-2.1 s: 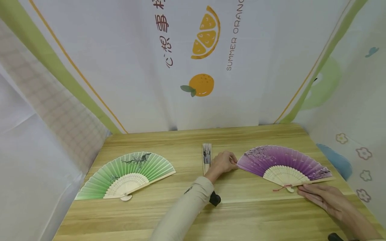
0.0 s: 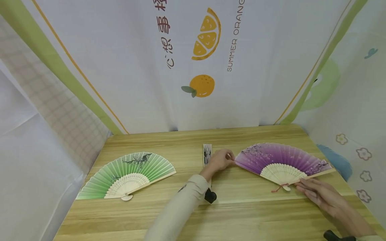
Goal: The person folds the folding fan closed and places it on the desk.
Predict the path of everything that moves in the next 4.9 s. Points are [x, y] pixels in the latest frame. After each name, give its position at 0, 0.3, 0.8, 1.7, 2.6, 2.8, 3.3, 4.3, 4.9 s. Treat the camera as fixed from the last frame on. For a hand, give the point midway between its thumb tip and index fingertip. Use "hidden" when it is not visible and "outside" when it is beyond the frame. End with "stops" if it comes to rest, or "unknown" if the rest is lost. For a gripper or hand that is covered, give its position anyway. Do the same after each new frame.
purple folding fan: [283, 163] [280, 159] [268, 154] [243, 144] [221, 139] [217, 139] [214, 141] stops
left hand: [232, 162] [230, 159] [219, 155] [195, 149] [172, 149] [169, 150] [165, 151] [166, 147] [167, 145]
right hand: [300, 181] [297, 179] [283, 174] [259, 166] [235, 159] [231, 159] [228, 161] [224, 161] [224, 161]

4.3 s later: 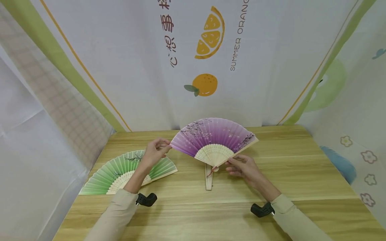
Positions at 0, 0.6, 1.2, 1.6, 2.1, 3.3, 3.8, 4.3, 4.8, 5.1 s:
purple folding fan: [214, 141] [214, 142] [214, 142] [215, 144] [215, 144] [213, 146] [213, 147] stops
left hand: [168, 146] [169, 143] [176, 136] [180, 134] [181, 136] [185, 133] [187, 133] [186, 135] stops
right hand: [226, 161] [225, 160] [224, 161] [223, 162] [223, 161] [219, 163] stops

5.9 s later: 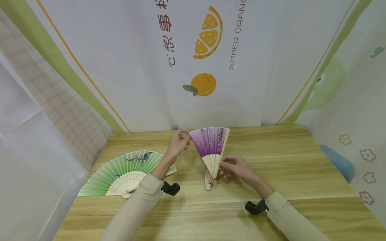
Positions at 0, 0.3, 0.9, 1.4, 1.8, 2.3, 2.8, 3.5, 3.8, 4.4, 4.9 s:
left hand: [187, 135] [190, 134] [192, 133] [194, 133] [195, 132] [197, 132] [196, 131] [200, 137] [202, 142] [203, 146] [207, 149]

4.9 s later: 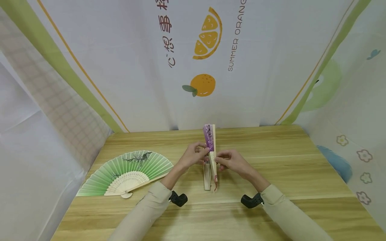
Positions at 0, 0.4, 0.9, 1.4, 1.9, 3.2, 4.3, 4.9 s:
purple folding fan: [211, 149] [211, 149] [210, 149] [213, 152] [216, 154] [231, 164] stops
left hand: [206, 149] [206, 150] [206, 151] [209, 152] [212, 155] [226, 167] [214, 162] [194, 158]
right hand: [211, 161] [212, 159] [212, 157] [213, 156] [217, 157] [230, 169] [226, 165] [207, 164]

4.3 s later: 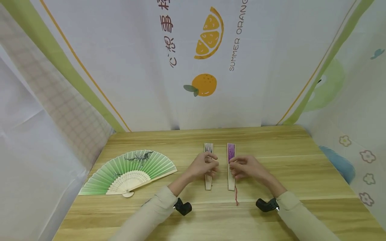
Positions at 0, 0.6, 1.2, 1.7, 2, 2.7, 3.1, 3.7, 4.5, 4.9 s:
left hand: [215, 162] [195, 158] [176, 158] [166, 157] [162, 157] [152, 160] [144, 160] [125, 160] [102, 169] [95, 174]
right hand: [227, 165] [208, 164] [193, 166] [185, 168] [181, 168] [177, 172] [170, 176] [160, 182] [156, 183] [153, 187]

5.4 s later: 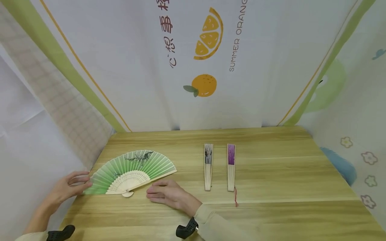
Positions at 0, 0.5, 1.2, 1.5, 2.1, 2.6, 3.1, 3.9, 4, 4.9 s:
left hand: [85, 180] [84, 184] [82, 189] [81, 191] [78, 193] stops

